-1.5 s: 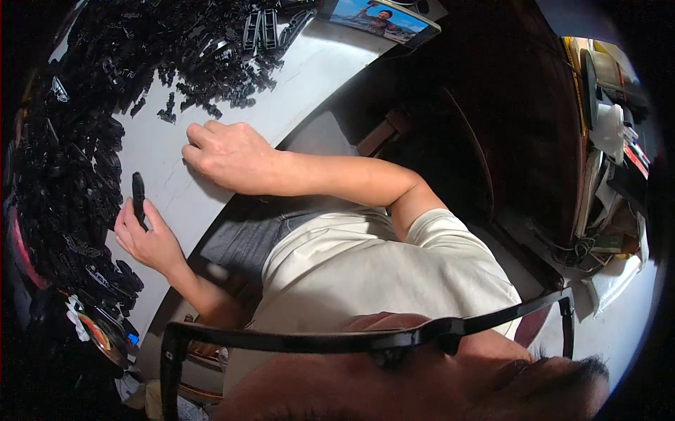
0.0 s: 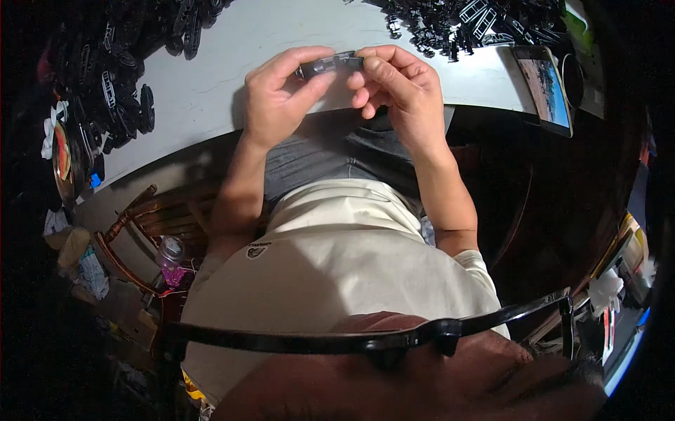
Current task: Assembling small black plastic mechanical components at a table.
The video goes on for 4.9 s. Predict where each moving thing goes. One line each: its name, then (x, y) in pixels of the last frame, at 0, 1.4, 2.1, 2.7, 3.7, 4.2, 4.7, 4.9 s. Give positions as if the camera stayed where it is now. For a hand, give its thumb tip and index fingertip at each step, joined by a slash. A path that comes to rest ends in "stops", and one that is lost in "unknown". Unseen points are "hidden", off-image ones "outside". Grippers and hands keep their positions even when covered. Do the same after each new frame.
left hand: (328, 76)/(329, 53) (324, 79)/(331, 56) (325, 80)/(335, 57) (324, 77)/(330, 59) outside outside (273, 31)/outside (273, 36)/outside
right hand: (371, 59)/(357, 59) (348, 62)/(345, 65) (352, 61)/(349, 66) (342, 68)/(355, 63) (369, 35)/(380, 33) (365, 25)/(381, 28) (350, 23)/(370, 13) (346, 26)/(362, 19)

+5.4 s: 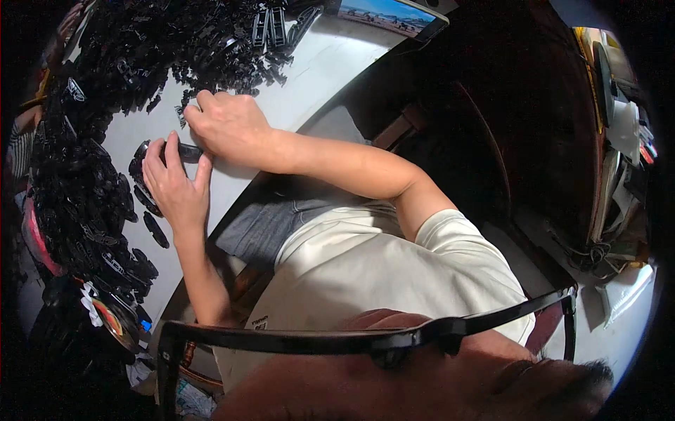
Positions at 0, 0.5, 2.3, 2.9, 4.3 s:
black oblong plastic shell: hidden hidden (168, 170) (168, 170) (182, 163)
small black plastic lever: hidden (212, 123) (225, 135) hidden hidden
left hand: (205, 156)/(174, 133) (201, 186)/(181, 148) (222, 157)/(210, 143) (223, 161)/(214, 144) (184, 171)/(169, 163)
right hand: (199, 128)/(205, 118) (228, 127)/(230, 122) (230, 155)/(231, 146) (218, 148)/(220, 148) (280, 83)/(287, 75)

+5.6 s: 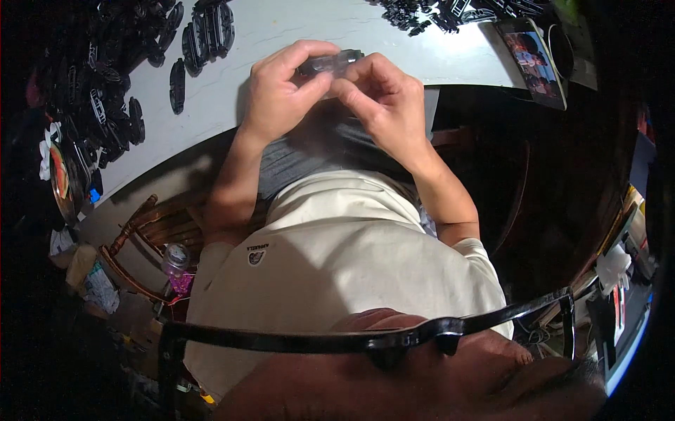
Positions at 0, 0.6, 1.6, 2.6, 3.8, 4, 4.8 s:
black oblong plastic shell: (225, 28) (225, 28) (223, 27) (316, 55) (312, 68) (316, 67) (304, 70)
small black plastic lever: hidden hidden hidden (360, 61) (341, 62) (345, 64) hidden
left hand: (330, 73)/(333, 50) (328, 77)/(335, 51) (236, 36)/(218, 21) (309, 72)/(306, 48) (310, 79)/(313, 57) (311, 78)/(314, 57) (309, 79)/(313, 62)
right hand: (340, 85)/(347, 72) (348, 58)/(347, 61) (399, 53)/(407, 42) (377, 57)/(365, 54) (336, 76)/(332, 56) (348, 57)/(341, 48) (330, 68)/(343, 60)

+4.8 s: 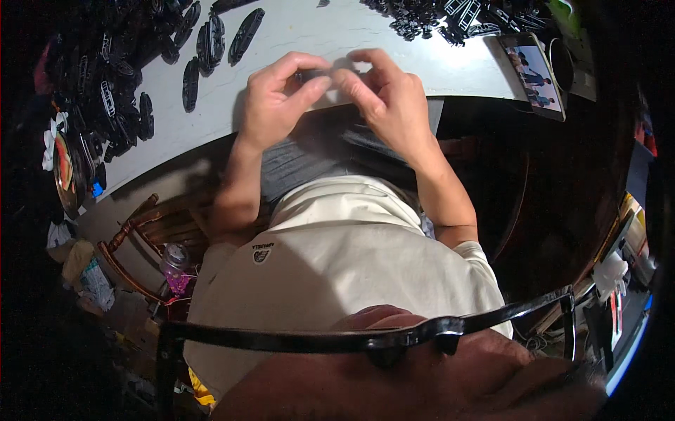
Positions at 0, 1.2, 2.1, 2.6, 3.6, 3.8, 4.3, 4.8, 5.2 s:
black oblong plastic shell: (246, 37) (278, 47) (321, 61) (326, 69) (327, 74) (327, 78) (321, 87) hidden hidden
black oblong plastic shell: (216, 39) (216, 39) (216, 39) (216, 39) (216, 39) (216, 39) (216, 39) (216, 39) (242, 40)
small black plastic lever: hidden (432, 32) (395, 49) (364, 64) (351, 58) hidden hidden hidden hidden
left hand: (321, 85)/(325, 69) (289, 50)/(271, 41) (323, 66)/(321, 47) (330, 77)/(331, 56) (330, 81)/(338, 56) (333, 83)/(340, 58) (329, 94)/(338, 76) (230, 40)/(209, 25) (243, 46)/(234, 28)
right hand: (342, 76)/(354, 68) (420, 30)/(431, 30) (416, 48)/(398, 43) (383, 62)/(366, 61) (352, 75)/(344, 71) (348, 74)/(342, 71) (341, 97)/(349, 86) (404, 63)/(414, 52) (400, 61)/(408, 59)

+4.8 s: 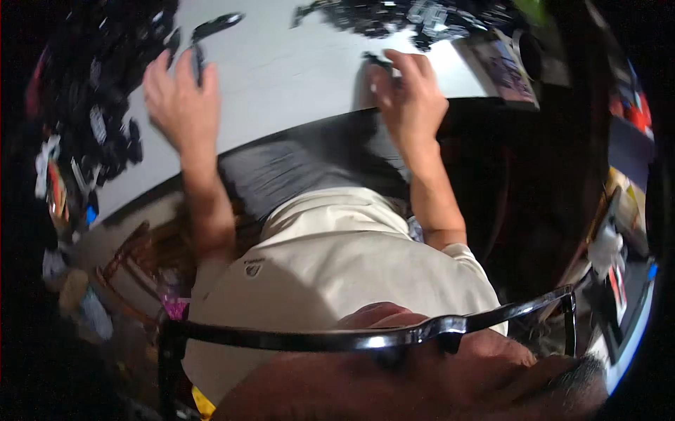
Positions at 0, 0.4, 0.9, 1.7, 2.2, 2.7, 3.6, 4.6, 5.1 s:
black oblong plastic shell: (198, 63) (218, 67) (289, 83) (302, 97) (300, 99) (299, 102) hidden hidden hidden
black oblong plastic shell: (173, 111) (173, 111) (173, 111) (173, 111) (173, 111) (173, 111) (173, 111) (252, 93) (280, 90)
small black plastic lever: (377, 60) (364, 62) (348, 81) (324, 86) hidden hidden hidden hidden hidden
small black plastic lever: hidden hidden hidden hidden hidden hidden hidden (346, 83) (329, 89)
left hand: (207, 66)/(187, 53) (221, 72)/(211, 55) (295, 87)/(295, 67) (303, 104)/(305, 83) (304, 106)/(306, 83) (303, 109)/(310, 85) (176, 100)/(155, 98) (269, 84)/(254, 74) (287, 92)/(280, 77)
right hand: (372, 74)/(380, 62) (367, 72)/(375, 69) (364, 73)/(352, 77) (316, 109)/(319, 101) (331, 87)/(319, 76) (317, 90)/(314, 93) (391, 56)/(405, 47) (354, 86)/(352, 81) (339, 91)/(333, 86)

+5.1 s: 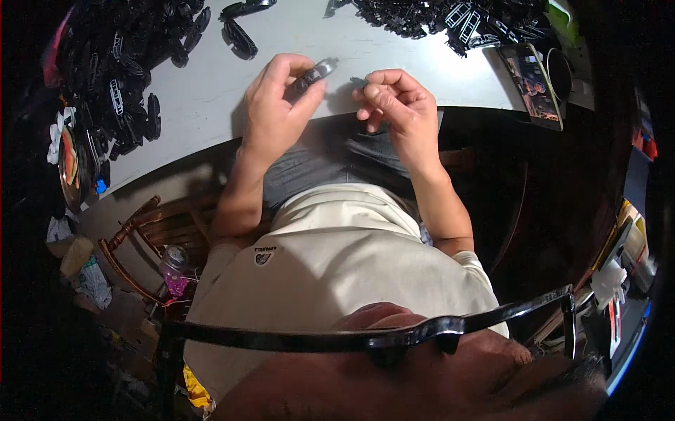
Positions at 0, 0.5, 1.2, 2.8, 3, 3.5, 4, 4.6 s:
black oblong plastic shell: (310, 79) (328, 90) (327, 90) hidden hidden hidden hidden hidden
black oblong plastic shell: (239, 39) (239, 39) (239, 39) (300, 75) (320, 79) (332, 86) (326, 88) (327, 94)
small black plastic lever: hidden hidden hidden hidden (425, 46) (360, 78) (350, 78) hidden
left hand: (317, 82)/(311, 66) (332, 98)/(337, 75) (328, 101)/(341, 82) (309, 78)/(304, 58) (330, 86)/(325, 65) (338, 94)/(335, 72) (333, 93)/(334, 71) (338, 99)/(342, 77)
right hand: (370, 87)/(365, 82) (358, 91)/(352, 89) (344, 98)/(357, 83) (411, 38)/(422, 35) (428, 51)/(428, 43) (368, 73)/(362, 78) (362, 77)/(354, 79) (347, 84)/(346, 85)

